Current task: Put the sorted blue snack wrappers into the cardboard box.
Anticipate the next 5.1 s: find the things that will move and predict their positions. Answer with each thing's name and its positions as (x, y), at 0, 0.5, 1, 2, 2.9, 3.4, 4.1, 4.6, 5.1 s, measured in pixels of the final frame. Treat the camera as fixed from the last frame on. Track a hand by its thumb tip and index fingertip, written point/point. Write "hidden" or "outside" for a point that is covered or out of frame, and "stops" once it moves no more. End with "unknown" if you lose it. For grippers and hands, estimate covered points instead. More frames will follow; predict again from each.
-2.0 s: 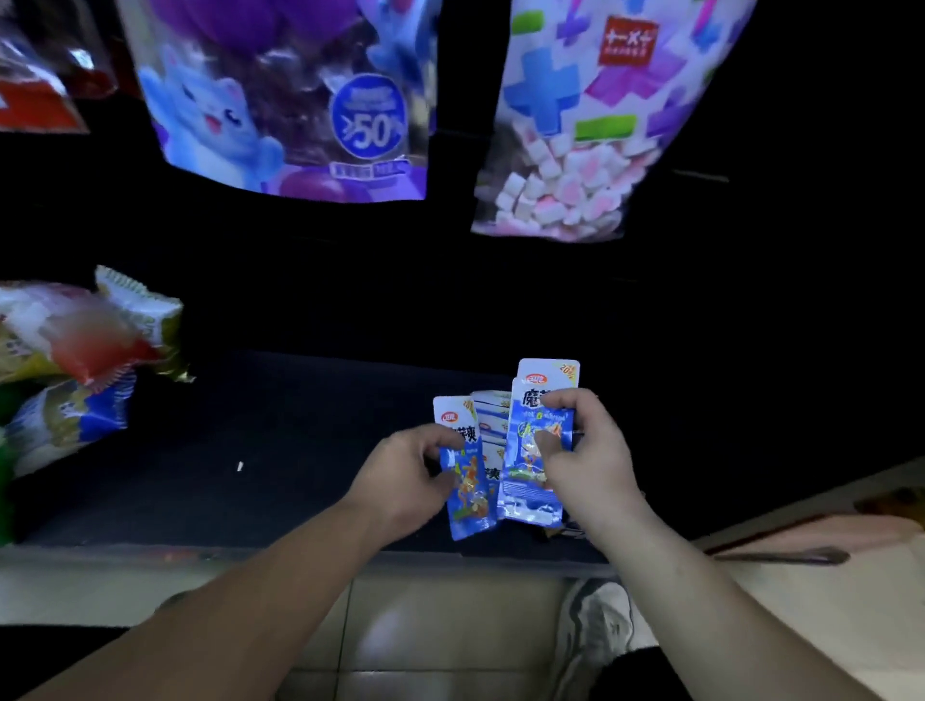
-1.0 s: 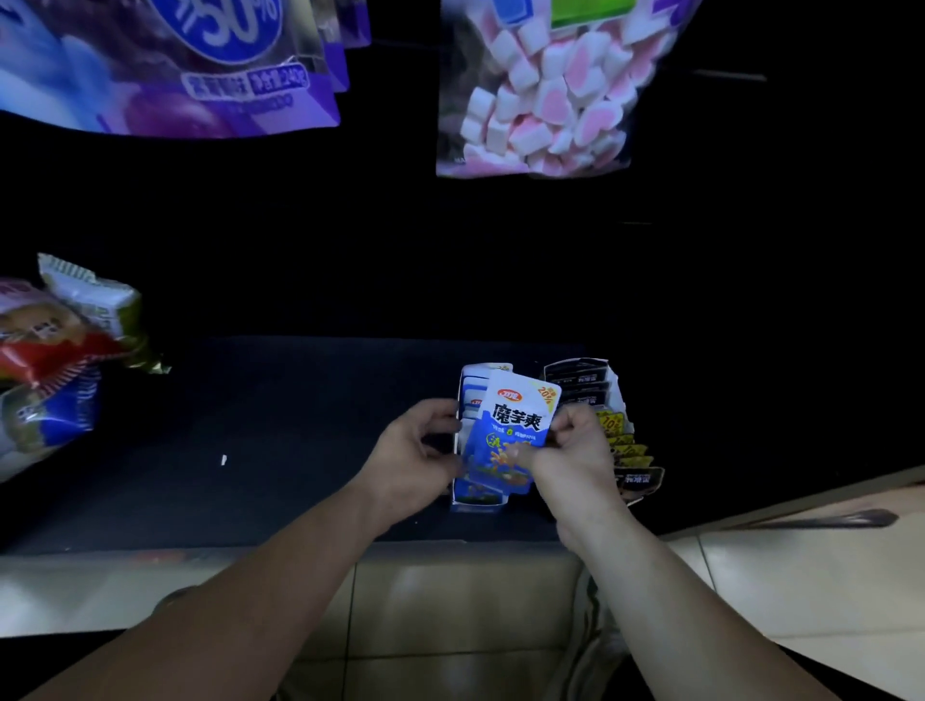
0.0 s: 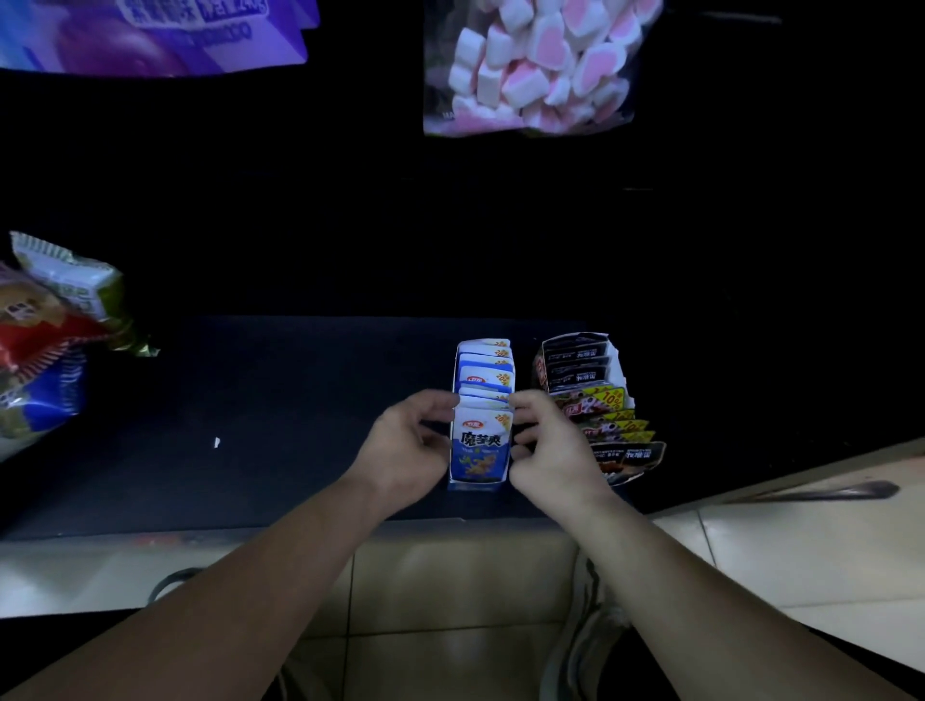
left hand: (442, 444)/(466, 408) (461, 470)/(462, 434) (460, 450)/(462, 411) (442, 460)/(448, 423) (457, 422)/(473, 405) (453, 439)/(480, 422) (445, 449)/(464, 427) (441, 454)/(461, 421) (459, 447)/(474, 427)
right hand: (510, 458)/(502, 403) (526, 482)/(516, 432) (528, 459)/(510, 417) (503, 438)/(500, 423) (489, 409)/(495, 374) (519, 396)/(515, 396) (523, 411)/(520, 414) (529, 446)/(500, 413) (511, 426)/(502, 412)

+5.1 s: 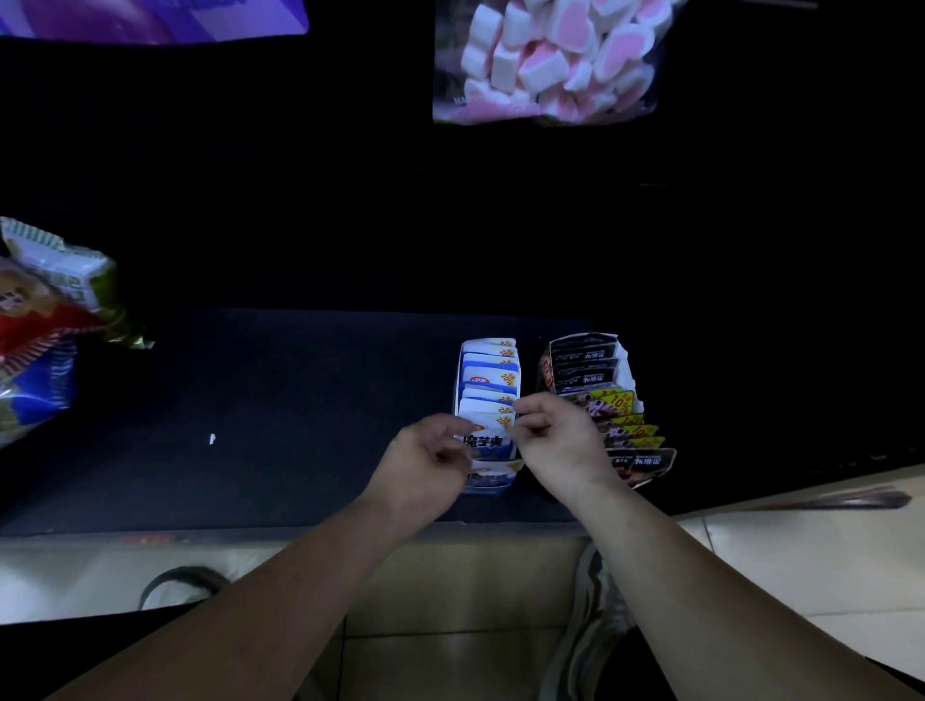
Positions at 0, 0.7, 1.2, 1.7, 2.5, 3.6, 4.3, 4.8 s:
blue and white snack packet: hidden hidden (488, 417) (483, 439) (506, 422) (491, 432) hidden hidden
left hand: (463, 451)/(478, 431) (457, 450)/(470, 428) (458, 440)/(473, 427) (462, 454)/(481, 457) (464, 446)/(461, 445) (478, 434)/(478, 396) (444, 443)/(457, 399) (452, 442)/(460, 402)
right hand: (516, 429)/(507, 415) (509, 415)/(503, 400) (501, 447)/(491, 447) (495, 432)/(501, 416) (533, 404)/(524, 401) (498, 431)/(503, 391) (518, 435)/(507, 387) (505, 436)/(490, 378)

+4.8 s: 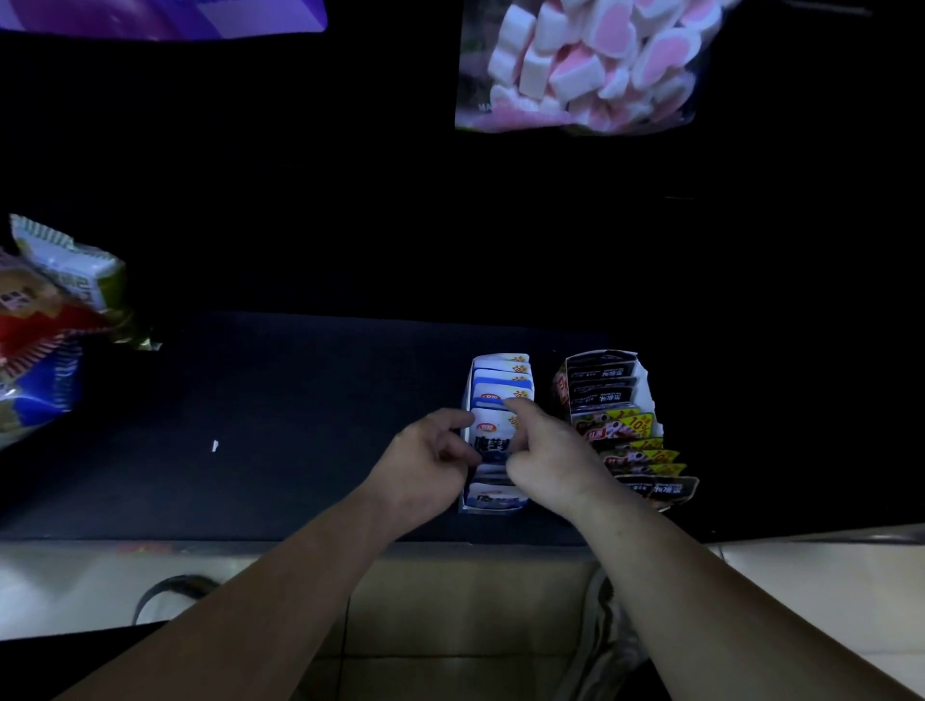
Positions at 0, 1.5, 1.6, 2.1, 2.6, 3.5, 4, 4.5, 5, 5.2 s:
blue and white snack packet: hidden (497, 436) (496, 435) (489, 437) (491, 466) (515, 427) (497, 428) (498, 467) hidden hidden
left hand: (461, 462)/(471, 418) (467, 451)/(480, 435) (477, 449)/(486, 434) (464, 459)/(472, 443) (469, 454)/(465, 441) (475, 496)/(469, 474) (463, 490)/(461, 478) (471, 475)/(485, 420) (447, 474)/(467, 436) (447, 471)/(466, 429)
right hand: (518, 457)/(502, 395) (531, 435)/(512, 411) (520, 426)/(509, 402) (508, 415)/(512, 420) (525, 485)/(523, 482) (524, 415)/(546, 384) (518, 419)/(514, 403) (503, 464)/(499, 471) (499, 414)/(499, 406) (498, 413)/(503, 416)

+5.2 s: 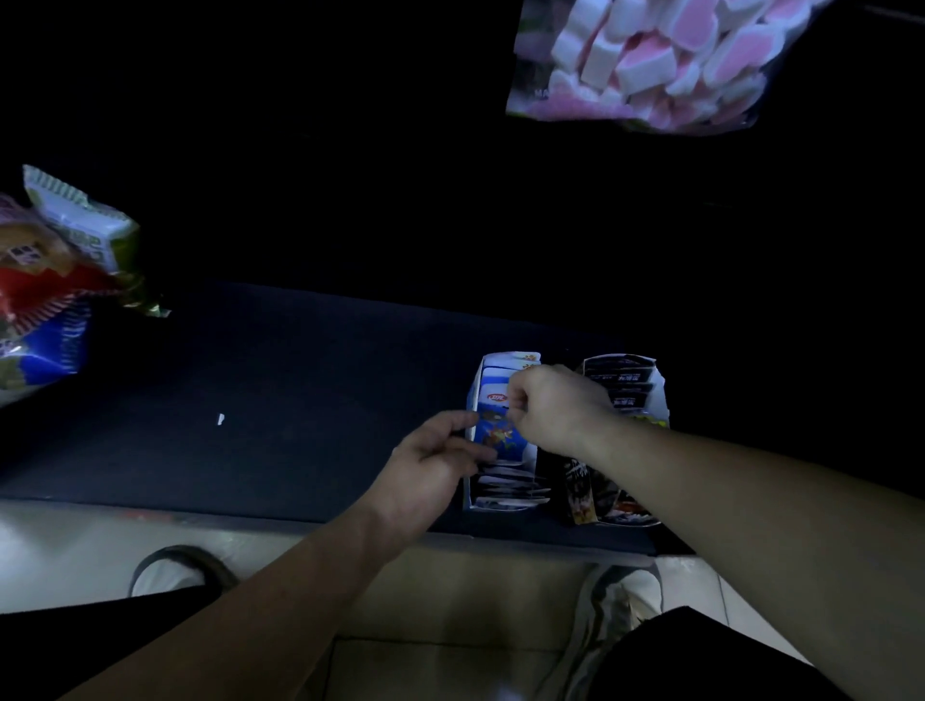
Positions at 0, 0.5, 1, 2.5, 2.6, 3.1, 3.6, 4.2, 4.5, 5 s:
blue and white snack packet: (499, 434) (531, 400) (519, 418) (513, 420) (511, 420) hidden hidden hidden hidden hidden
blue and white snack packet: hidden hidden hidden hidden hidden (508, 416) (516, 388) (524, 388) (486, 376) (522, 416)
left hand: (459, 466)/(481, 424) (496, 440)/(456, 393) (483, 437)/(476, 432) (489, 455)/(505, 453) (483, 453)/(498, 449) (474, 458)/(500, 433) (473, 447)/(472, 426) (502, 421)/(491, 411) (449, 379)/(443, 377) (494, 425)/(517, 410)
right hand: (512, 410)/(518, 413) (569, 369)/(566, 350) (571, 397)/(557, 381) (534, 401)/(522, 386) (530, 402)/(524, 395) (534, 394)/(525, 393) (537, 361)/(541, 371) (558, 384)/(538, 374) (545, 409)/(537, 374) (530, 419)/(518, 400)

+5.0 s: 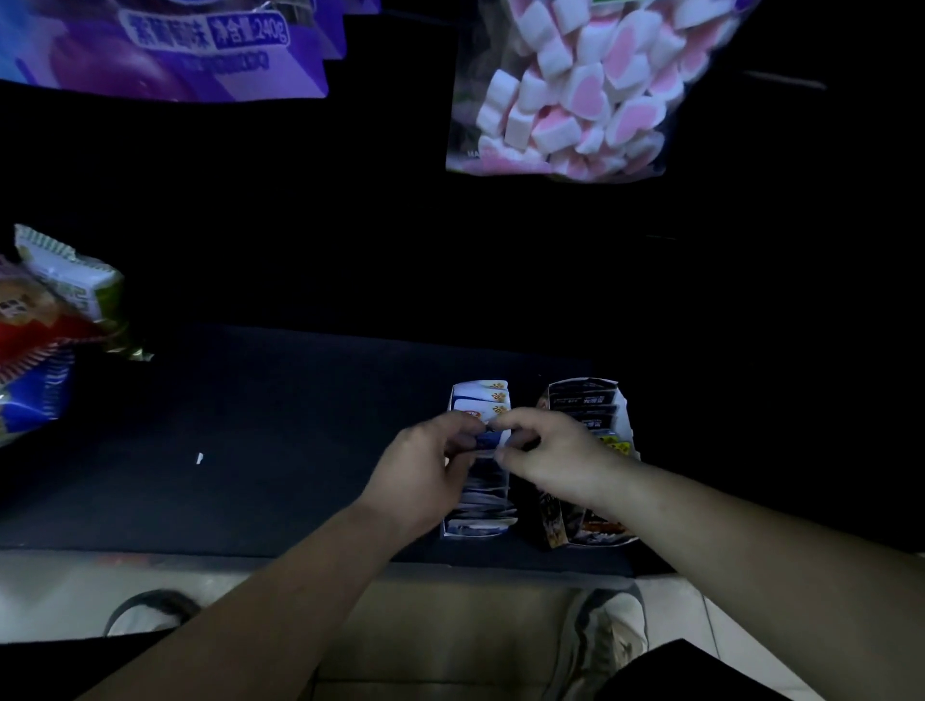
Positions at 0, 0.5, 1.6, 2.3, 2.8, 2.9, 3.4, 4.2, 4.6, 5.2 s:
blue and white snack packet: hidden hidden (474, 432) (479, 393) (477, 415) (488, 408) (477, 416) hidden hidden hidden
left hand: (461, 452)/(482, 435) (441, 458)/(466, 443) (439, 471)/(460, 454) (440, 417)/(438, 410) (470, 396)/(476, 394) (474, 394)/(481, 385) (444, 431)/(449, 401) (445, 452)/(461, 411) (433, 441)/(447, 413) (437, 450)/(449, 433)
right hand: (495, 444)/(484, 426) (504, 427)/(489, 383) (498, 424)/(481, 401) (544, 390)/(532, 378) (507, 400)/(493, 378) (504, 388)/(494, 382) (508, 426)/(488, 406) (527, 417)/(502, 409) (487, 395)/(490, 378) (508, 396)/(517, 386)

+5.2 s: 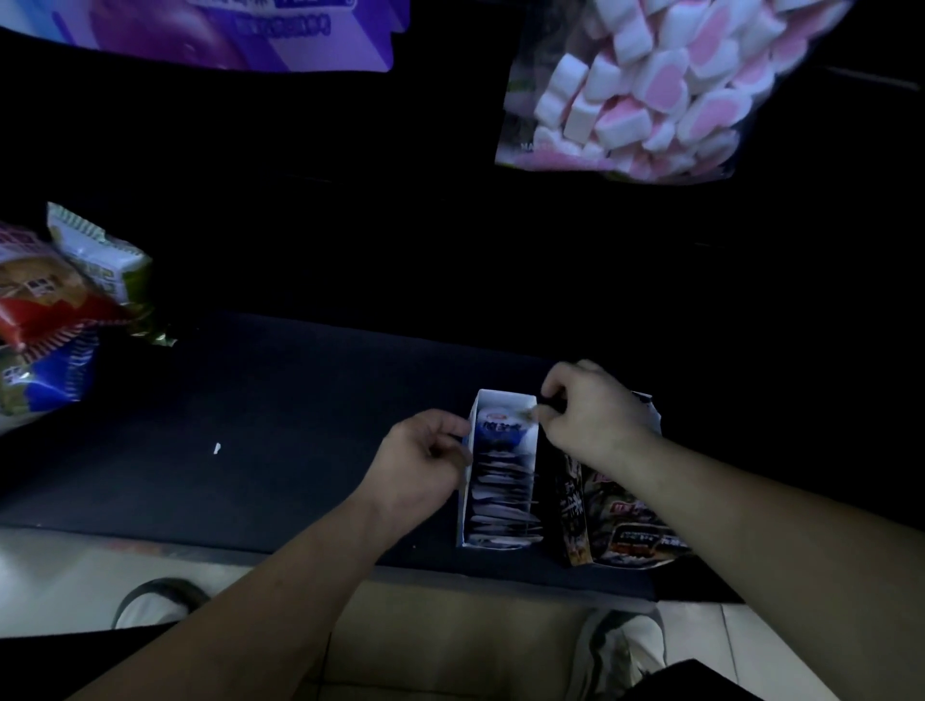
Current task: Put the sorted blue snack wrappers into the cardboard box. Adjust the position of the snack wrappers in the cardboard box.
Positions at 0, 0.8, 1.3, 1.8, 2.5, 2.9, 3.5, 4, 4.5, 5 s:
cardboard box of blue snack packets: (500, 470) (500, 470) (500, 470) (515, 474) (462, 497) (469, 543) (536, 597) stops
cardboard box of black snack packets: (614, 484) (614, 484) (614, 484) (641, 494) (556, 517) (557, 542) (600, 565) stops
black snack packet: (643, 543) (643, 543) (643, 543) (643, 543) (564, 561) (535, 567) (544, 576) (545, 548) (561, 557) (548, 553)
left hand: (462, 458)/(476, 441) (496, 511)/(502, 450) (556, 549)/(559, 502) (538, 555)/(531, 517) (455, 557)/(454, 515) (458, 577)/(473, 527) (516, 609)/(508, 567) (516, 534)/(534, 524) (499, 553)/(486, 506) (482, 569)/(483, 491)
right hand: (538, 405)/(547, 395) (566, 524)/(518, 481) (559, 547)/(559, 556) (566, 566)/(572, 524) (463, 578)/(461, 542) (577, 575)/(567, 551) (579, 613)/(602, 600) (590, 557)/(623, 534) (631, 550)/(640, 551) (597, 551)/(568, 542)

